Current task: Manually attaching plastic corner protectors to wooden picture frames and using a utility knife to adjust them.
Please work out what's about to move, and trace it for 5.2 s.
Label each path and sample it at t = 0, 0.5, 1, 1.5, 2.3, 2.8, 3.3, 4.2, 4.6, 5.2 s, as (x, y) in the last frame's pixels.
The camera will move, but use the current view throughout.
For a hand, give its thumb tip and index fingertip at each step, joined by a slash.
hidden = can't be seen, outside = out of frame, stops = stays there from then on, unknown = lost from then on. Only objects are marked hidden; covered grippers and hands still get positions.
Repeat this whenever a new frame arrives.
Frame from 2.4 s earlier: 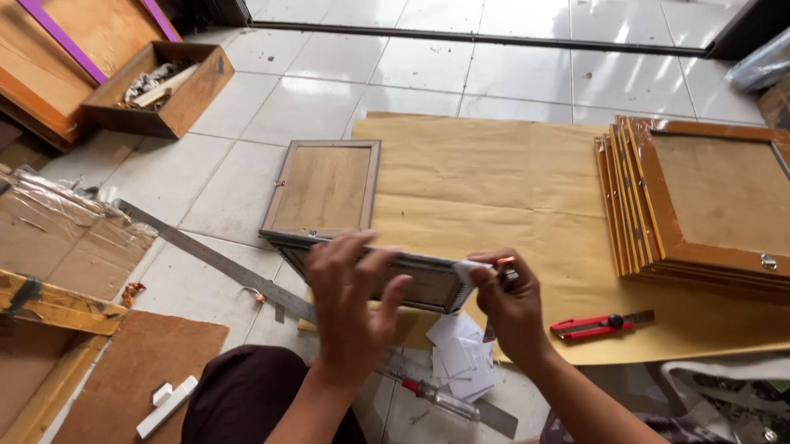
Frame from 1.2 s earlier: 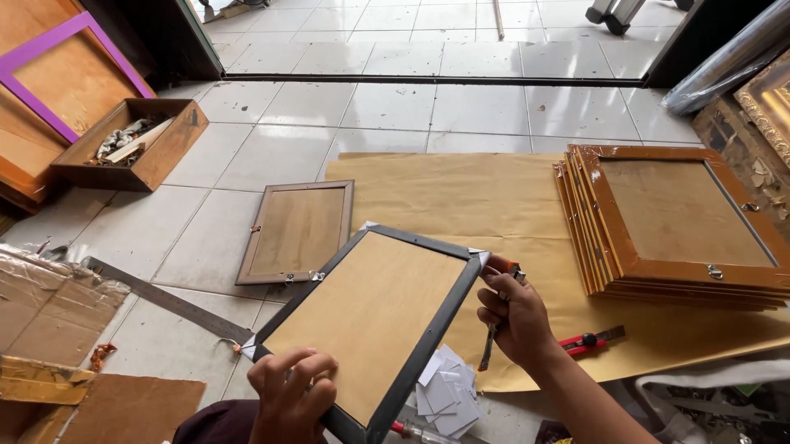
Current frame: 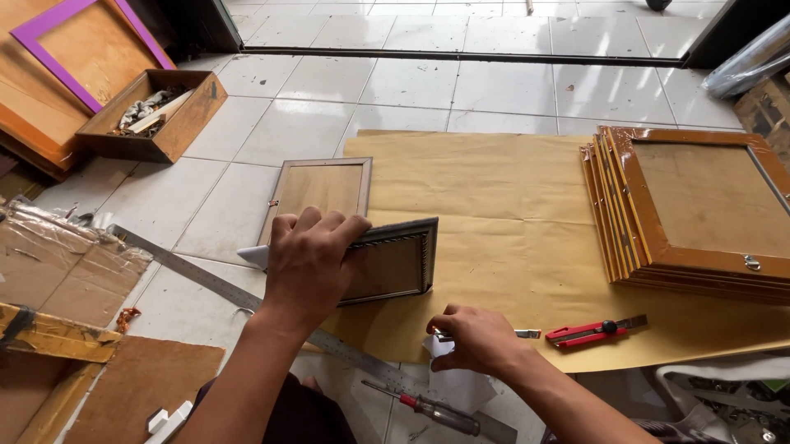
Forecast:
black and silver picture frame: (364, 263) (359, 267) (368, 261) (365, 266) (366, 266) (356, 295) (329, 424) (307, 436) (305, 431) (298, 435)
metal and orange stapler: (488, 334) (504, 230) (502, 233) (499, 257) (481, 252) (489, 321) (506, 426) outside outside (465, 422)
white-grey corner protector: hidden (478, 242) (448, 232) (447, 237) (444, 233) (452, 265) outside outside outside outside
left hand: (374, 246)/(361, 234) (392, 250)/(401, 225) (441, 256)/(435, 213) (444, 247)/(425, 239) (438, 241)/(431, 225) (449, 269)/(443, 260) outside outside outside/(416, 441) outside/(391, 442)
right hand: (434, 367)/(442, 338) (486, 244)/(484, 228) (464, 233)/(461, 223) (452, 245)/(477, 238) (447, 251)/(448, 233) (483, 280)/(469, 258) (498, 385)/(484, 406) outside/(428, 430) outside/(424, 422) outside/(440, 403)

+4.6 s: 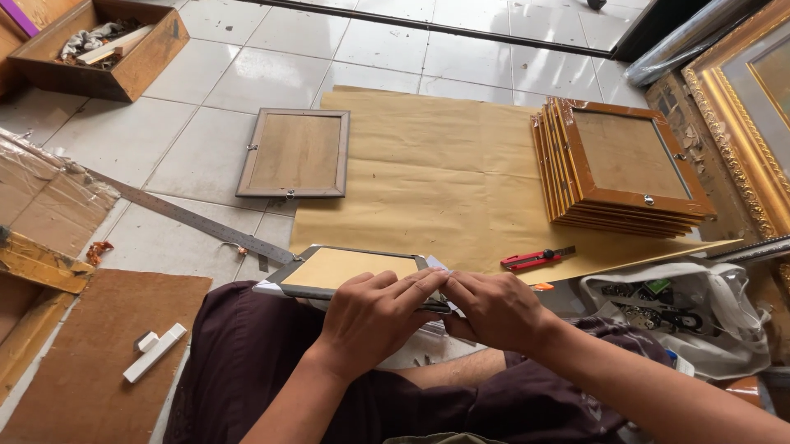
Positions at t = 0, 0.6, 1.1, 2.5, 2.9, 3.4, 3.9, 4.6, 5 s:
metal and orange stapler: (494, 298) (463, 278) (460, 281) (456, 283) (455, 291) (477, 311) (470, 308) (467, 305) (477, 276)
white-grey corner protector: (447, 310) (438, 306) (436, 327) (426, 320) (430, 324) stops
left hand: (432, 311)/(439, 271) (431, 310)/(425, 267) (424, 325)/(424, 313) (420, 320)/(414, 310) (421, 324)/(415, 315) (421, 318)/(416, 312) (421, 317)/(418, 310) (428, 315)/(434, 285) (423, 314)/(427, 303)
right hand: (444, 316)/(436, 275) (447, 313)/(446, 265) (446, 294)/(435, 275) (454, 296)/(448, 276) (441, 285)/(448, 314) (440, 328)/(422, 290) (435, 322)/(420, 287) (426, 316)/(429, 295) (469, 262)/(463, 284)

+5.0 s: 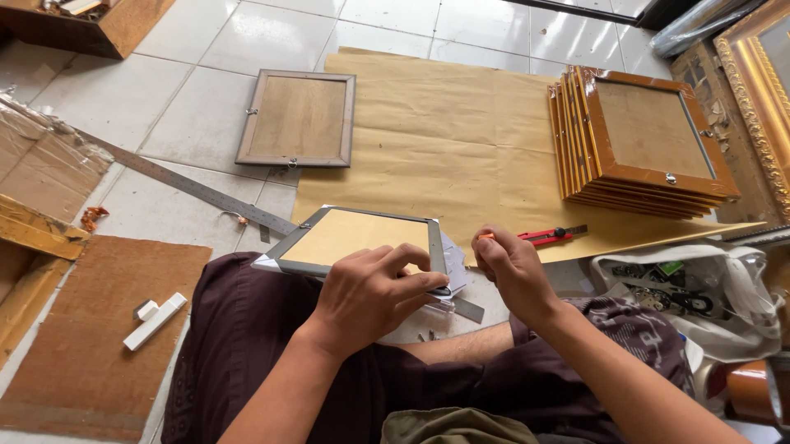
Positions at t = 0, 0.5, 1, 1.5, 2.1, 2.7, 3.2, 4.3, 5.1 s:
black and silver picture frame: (360, 247) (360, 248) (358, 247) (360, 241) (363, 246) (363, 246) (349, 225) (390, 181) (366, 229)
metal and orange stapler: (490, 250) (493, 290) (493, 289) (494, 280) (470, 276) (478, 289) (504, 261) (511, 175) (480, 227)
white-grey corner protector: (444, 295) (447, 300) (447, 295) (451, 291) (450, 295) (450, 298) (458, 260) (479, 169) (451, 262)
left hand: (434, 290)/(438, 278) (435, 300)/(434, 276) (436, 294)/(451, 250) (440, 286)/(456, 251) (440, 292)/(444, 268) (442, 294)/(429, 287) (451, 256)/(436, 254) (474, 162)/(470, 160) (436, 266)/(443, 261)
right hand: (483, 236)/(474, 259) (457, 303)/(445, 262) (447, 291)/(443, 259) (439, 288)/(452, 268) (462, 297)/(438, 254) (461, 280)/(451, 282) (487, 221)/(484, 224) (478, 173)/(480, 158) (474, 235)/(472, 235)

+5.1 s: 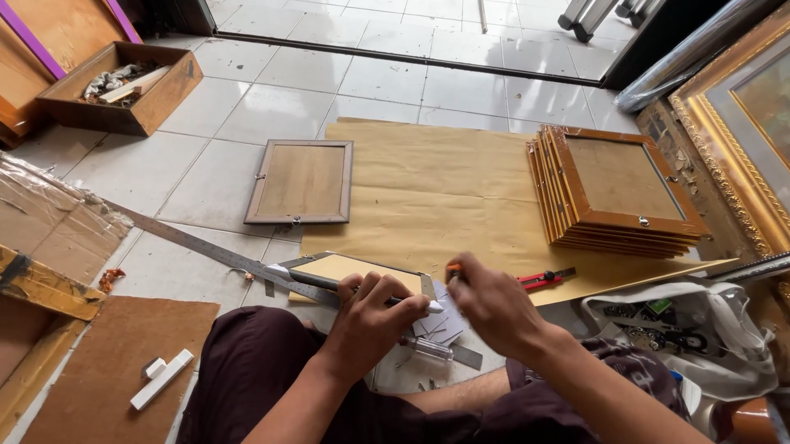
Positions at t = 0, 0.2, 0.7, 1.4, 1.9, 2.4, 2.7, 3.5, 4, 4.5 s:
black and silver picture frame: (355, 279) (351, 276) (348, 266) (345, 259) (342, 253) (371, 207) (372, 184) (393, 180) (383, 161) (454, 129)
metal and orange stapler: (459, 274) (478, 296) (468, 290) (457, 289) (442, 282) (455, 228) (447, 220) (457, 217) (463, 214) (487, 200)
white-grey corner protector: (433, 307) (427, 301) (430, 298) (428, 296) (435, 294) (432, 212) (433, 177) (444, 225) (429, 212) hidden
left hand: (421, 312)/(426, 306) (417, 312)/(420, 307) (419, 309)/(425, 295) (427, 298)/(432, 259) (428, 297)/(425, 259) (403, 205)/(392, 179) (351, 196)/(292, 170) (347, 204)/(357, 199) (343, 194)/(340, 183) (473, 186)/(463, 156)
right hand: (454, 282)/(453, 281) (438, 321)/(422, 284) (431, 306)/(423, 279) (421, 303)/(427, 283) (425, 300)/(423, 268) (434, 231)/(433, 222) (431, 203)/(431, 204) (445, 201)/(437, 200) (444, 193)/(446, 188) (473, 165)/(467, 172)

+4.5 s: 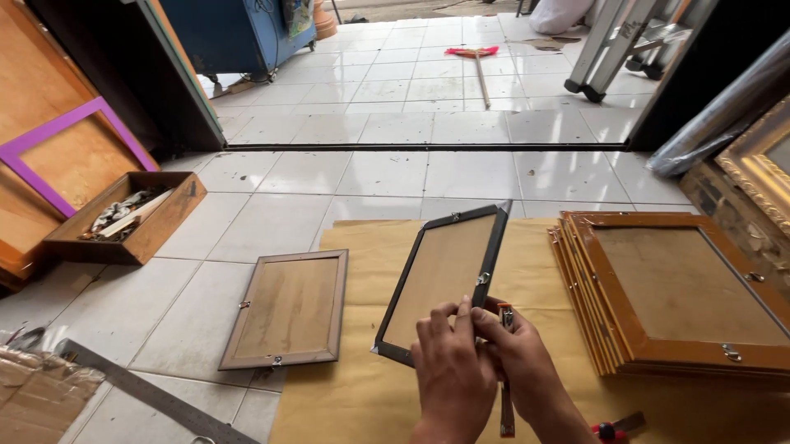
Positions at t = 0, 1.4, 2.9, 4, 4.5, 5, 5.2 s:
black and silver picture frame: (442, 281) (442, 255) (429, 233) stops
picture frame with pale wooden back: (289, 308) (289, 308) (289, 308) (279, 307) (278, 295) (341, 382) (357, 407)
metal and orange stapler: (506, 368) (534, 315) (518, 372) (416, 416) (502, 429) outside outside
left hand: (482, 346)/(464, 302) (418, 266)/(406, 281) outside (267, 369)/(275, 351) (270, 319)/(275, 307) (316, 395)/(346, 349) (348, 428)/(362, 383)
right hand: (480, 314)/(474, 323) (513, 307)/(517, 310) (502, 382)/(519, 359) (408, 423)/(407, 406) (494, 432)/(485, 412) outside outside

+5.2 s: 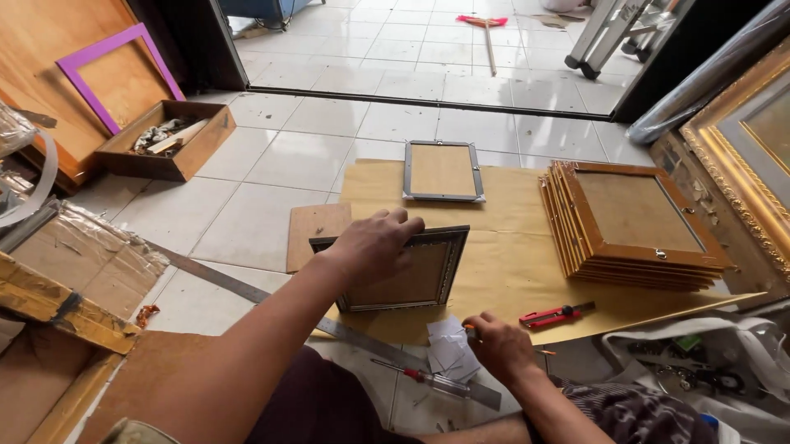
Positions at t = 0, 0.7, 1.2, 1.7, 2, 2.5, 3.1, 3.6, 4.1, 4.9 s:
picture frame with pale wooden back: (395, 271) (395, 271) (383, 277) (379, 276) (379, 277) (378, 277) (374, 291) (370, 321) stops
metal and orange stapler: (479, 334) (488, 314) (494, 264) (488, 258) (495, 251) (491, 247) (493, 303) (501, 338) (498, 366) (492, 365)
white-grey corner protector: hidden (461, 319) (471, 215) (462, 219) (463, 218) (461, 221) (465, 266) (442, 362) stops
left hand: (405, 255)/(414, 231) (430, 237)/(425, 227) (445, 240)/(443, 222) (467, 229)/(439, 219) (466, 225)/(440, 219) (462, 233)/(440, 221) (468, 268)/(463, 257) (432, 361)/(440, 349) stops
right hand: (471, 330)/(468, 326) (469, 318)/(473, 315) (487, 225)/(482, 223) (470, 234)/(482, 228) (468, 235)/(475, 222) (466, 236)/(468, 216) (477, 274)/(466, 258) (499, 315)/(498, 335) (454, 370)/(445, 333) (454, 369)/(440, 326)

